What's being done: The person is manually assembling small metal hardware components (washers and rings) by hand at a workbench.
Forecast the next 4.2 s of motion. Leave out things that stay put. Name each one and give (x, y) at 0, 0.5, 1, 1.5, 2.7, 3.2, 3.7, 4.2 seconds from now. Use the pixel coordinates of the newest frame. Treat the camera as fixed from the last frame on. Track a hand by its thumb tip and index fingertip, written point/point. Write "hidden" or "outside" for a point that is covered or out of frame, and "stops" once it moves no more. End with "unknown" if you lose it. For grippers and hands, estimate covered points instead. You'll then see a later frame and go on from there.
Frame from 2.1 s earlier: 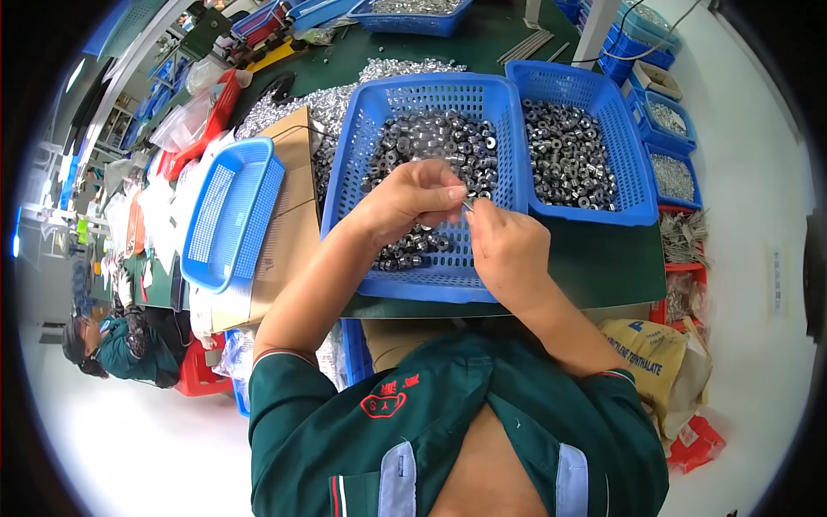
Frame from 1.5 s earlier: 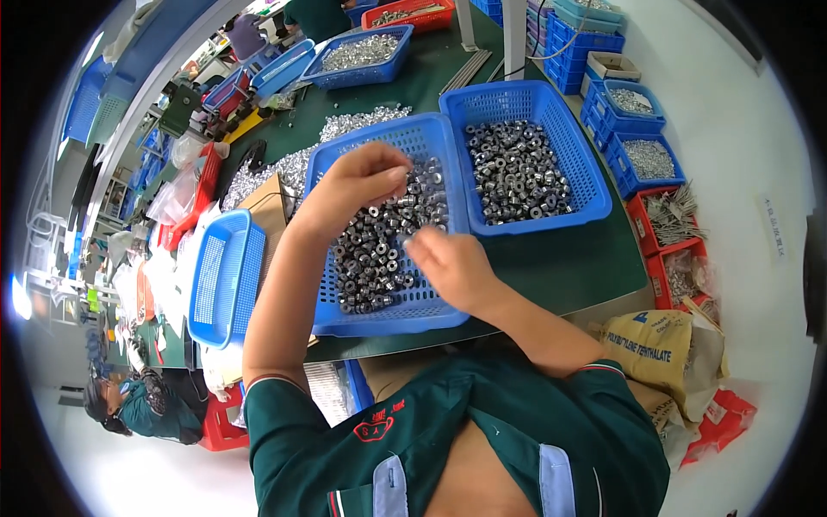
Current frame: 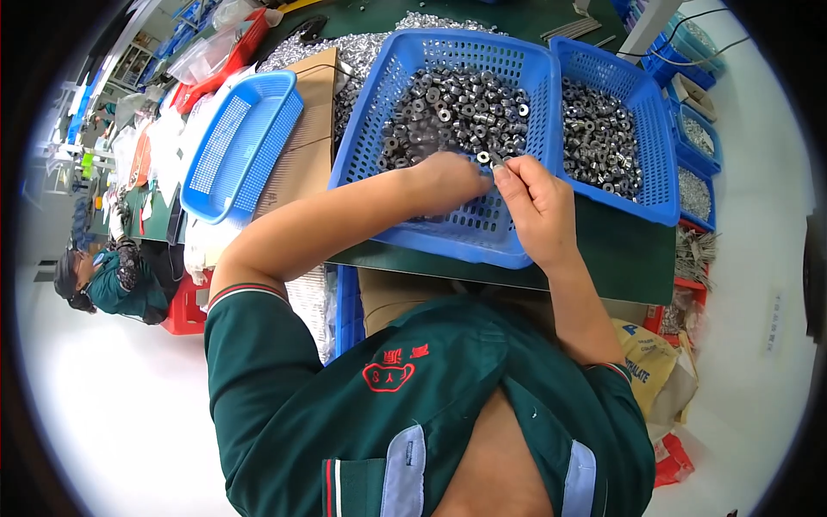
small metal pin tool: (496, 165) (504, 155) (507, 156) (504, 162) (511, 153) (507, 153) (503, 151) (492, 160)
small metal ring: hidden hidden hidden hidden hidden (504, 146) (497, 142) (487, 153)
left hand: (455, 195)/(468, 191) (492, 134)/(498, 135) (500, 129)/(512, 138) (495, 145)/(505, 142) (498, 170)/(496, 166) (499, 150)/(497, 144) (494, 125)/(486, 127) (497, 140)/(483, 144)
right hand: (499, 173)/(504, 180) (506, 167)/(510, 175) (509, 166)/(509, 175) (504, 168)/(507, 176) (512, 160)/(510, 170) (508, 159)/(511, 171) (505, 161)/(508, 170) (493, 170)/(505, 180)

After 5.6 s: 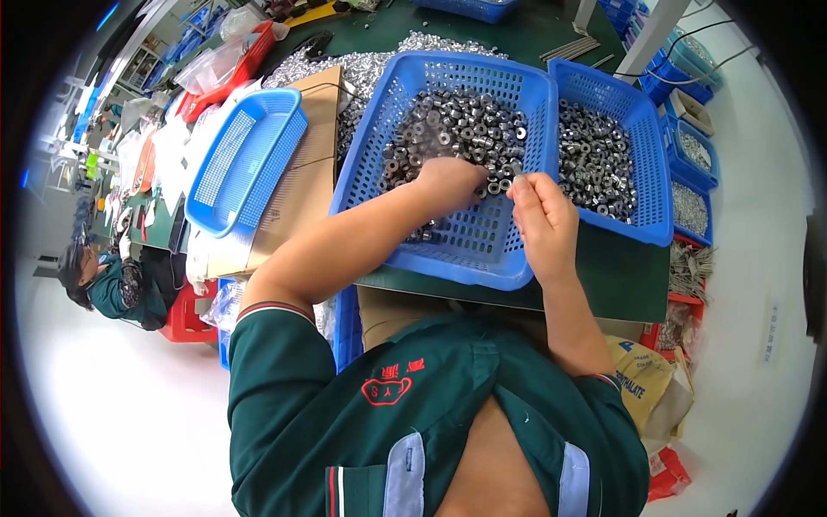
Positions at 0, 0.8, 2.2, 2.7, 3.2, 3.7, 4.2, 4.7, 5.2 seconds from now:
small metal pin tool: (514, 178) (507, 175) (517, 169) (510, 174) (502, 177) (506, 174) (491, 178) (501, 169) (448, 206)
small metal ring: hidden hidden hidden hidden (495, 164) (505, 163) (487, 170) (497, 160) (601, 175)
left hand: (477, 203)/(473, 189) (483, 137)/(488, 148) (491, 147)/(499, 152) (491, 206)/(489, 191) (495, 147)/(491, 148) (503, 150)/(511, 156) (495, 156)/(485, 170) (493, 159)/(500, 152) (596, 176)/(597, 174)
right hand: (514, 184)/(511, 196) (508, 185)/(508, 194) (519, 174)/(513, 198) (511, 181)/(508, 195) (505, 183)/(508, 195) (506, 182)/(509, 193) (490, 188)/(504, 198) (502, 174)/(500, 198) (455, 213)/(469, 212)

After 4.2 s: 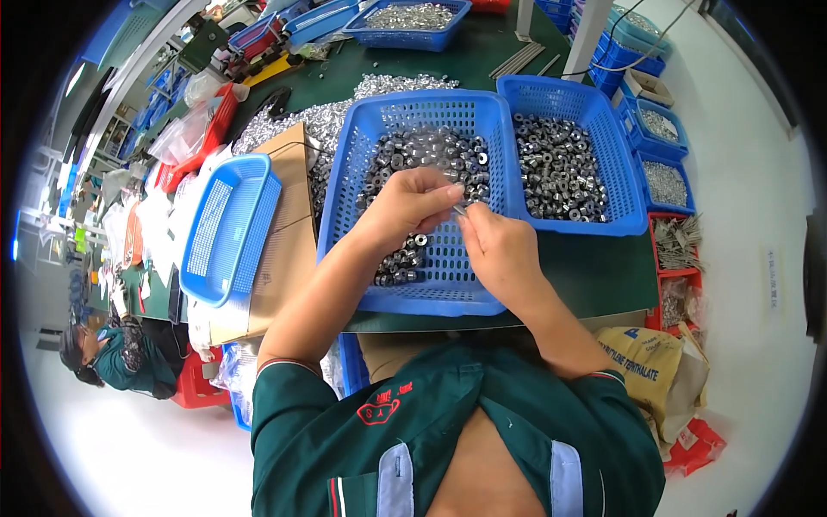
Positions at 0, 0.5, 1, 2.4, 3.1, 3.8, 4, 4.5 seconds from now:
small metal pin tool: (460, 211) (468, 200) (426, 245) (464, 216) (465, 218) (471, 207) (463, 209) (460, 221)
small metal ring: (455, 204) (463, 193) (567, 181) hidden hidden hidden hidden hidden
small metal ring: hidden hidden hidden hidden hidden (449, 187) (457, 204) (456, 216)
left hand: (460, 190)/(454, 204) (458, 193)/(464, 184) (562, 184)/(564, 181) (434, 241)/(438, 238) (440, 233)/(436, 223) (441, 182)/(439, 180) (456, 194)/(450, 194) (456, 209)/(451, 211)
right hand: (461, 221)/(476, 228) (470, 205)/(473, 228) (433, 250)/(447, 246) (466, 224)/(476, 232) (467, 224)/(477, 231) (474, 217)/(476, 224) (465, 219)/(470, 223) (460, 226)/(473, 232)

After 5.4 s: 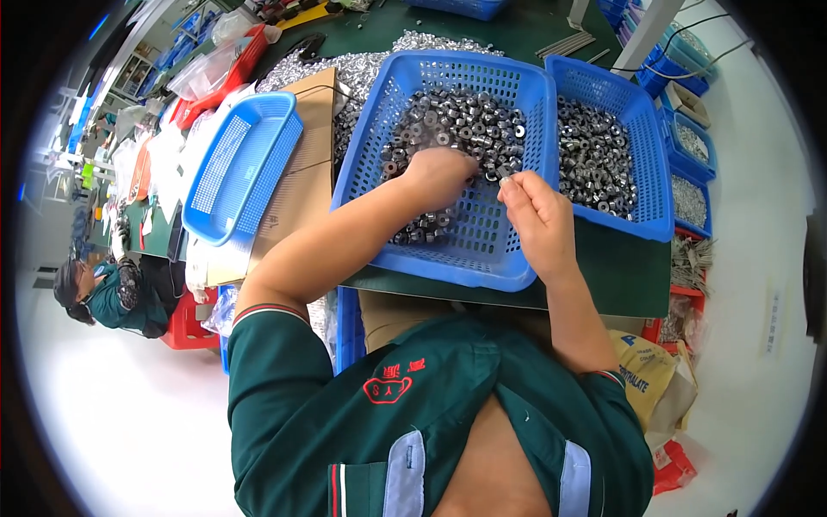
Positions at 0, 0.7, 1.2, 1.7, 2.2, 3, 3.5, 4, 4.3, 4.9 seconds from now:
small metal pin tool: (503, 180) (500, 180) (494, 178) (486, 185) (497, 167) (490, 173) (491, 176) stops
left hand: (467, 185)/(466, 174) (477, 200)/(473, 185) (486, 149)/(486, 161) (486, 166)/(476, 174) (483, 154)/(486, 148) (474, 204)/(466, 194) (477, 165)/(489, 161) (480, 170)/(488, 165) (484, 168)/(475, 175) (487, 169)/(481, 171)
right hand: (504, 185)/(505, 199) (501, 188)/(504, 195) (500, 185)/(502, 188) (489, 196)/(503, 206) (502, 178)/(499, 194) (495, 184)/(502, 195) (496, 185)/(502, 194) (493, 188)/(501, 198) (484, 195)/(500, 204) (490, 191)/(507, 205)

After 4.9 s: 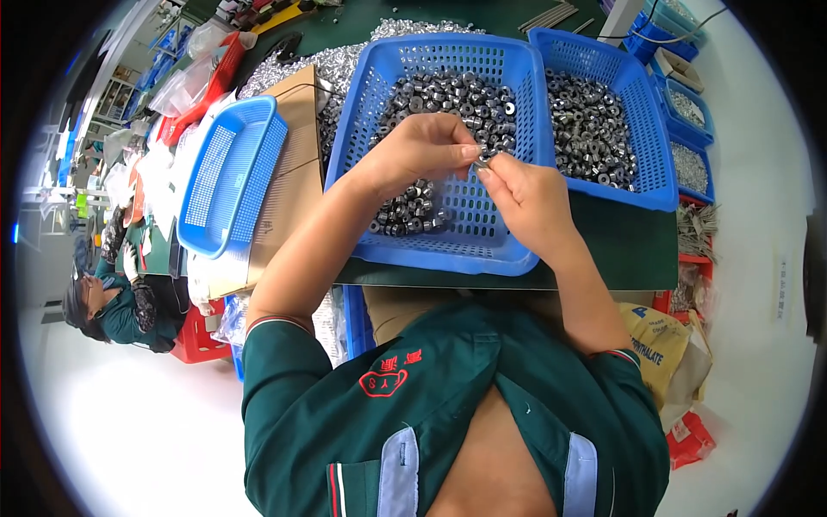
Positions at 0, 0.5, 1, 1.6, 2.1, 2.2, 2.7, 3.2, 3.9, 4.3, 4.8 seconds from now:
small metal pin tool: (481, 163) (482, 163) (486, 155) (480, 160) (480, 161) (481, 160) (482, 161) (483, 158) (453, 173) (463, 165) (479, 153)
small metal ring: hidden hidden hidden hidden (475, 147) (478, 151) (478, 154) (482, 152) (575, 118) (611, 148) hidden
left hand: (477, 150)/(471, 154) (479, 144)/(476, 154) (465, 146)/(462, 145) (447, 207)/(442, 203) (470, 140)/(478, 138) (473, 143)/(484, 142) (472, 139)/(484, 148) (478, 142)/(481, 148) (572, 119)/(572, 119) (605, 154)/(609, 149) (493, 95)/(495, 82)
right hand: (482, 173)/(502, 186) (480, 175)/(500, 183) (490, 163)/(498, 180) (486, 170)/(497, 176) (486, 171)/(494, 180) (487, 169)/(495, 179) (484, 172)/(498, 182) (486, 168)/(497, 178) (459, 182)/(473, 185) (455, 182)/(455, 168) (483, 163)/(493, 171)

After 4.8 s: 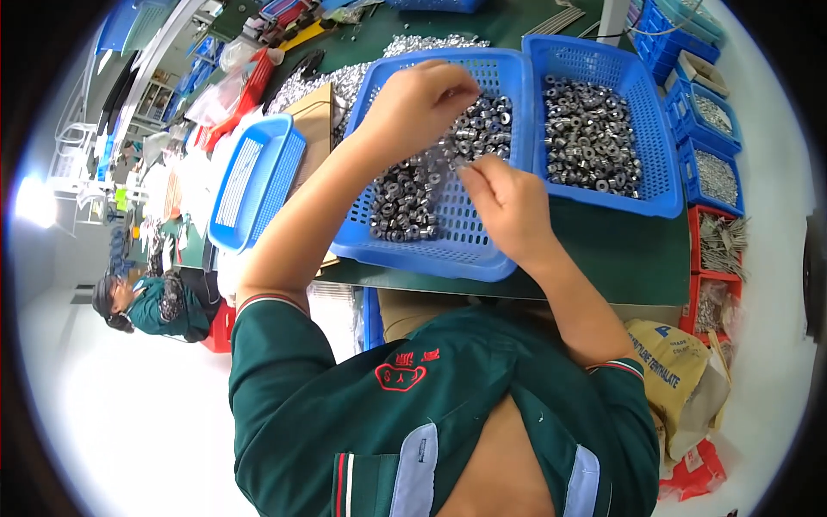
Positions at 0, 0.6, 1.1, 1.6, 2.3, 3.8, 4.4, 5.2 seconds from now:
small metal pin tool: (459, 164) (462, 170) (462, 173) (468, 168) (472, 156) (487, 149) (469, 153) (466, 161)
small metal ring: hidden hidden hidden hidden (482, 143) (478, 144) (454, 130) hidden
left hand: (473, 107)/(475, 94) (417, 234)/(434, 241) (447, 188)/(461, 184) (461, 219)/(469, 204) (464, 165)/(472, 152) (471, 145)/(465, 141) (446, 117)/(450, 124) (460, 198)/(459, 196)
right hand: (462, 173)/(475, 180) (464, 179)/(478, 187) (464, 179)/(479, 188) (471, 174)/(485, 183) (473, 163)/(482, 171) (491, 153)/(491, 176) (473, 162)/(483, 165) (469, 167)/(481, 175)

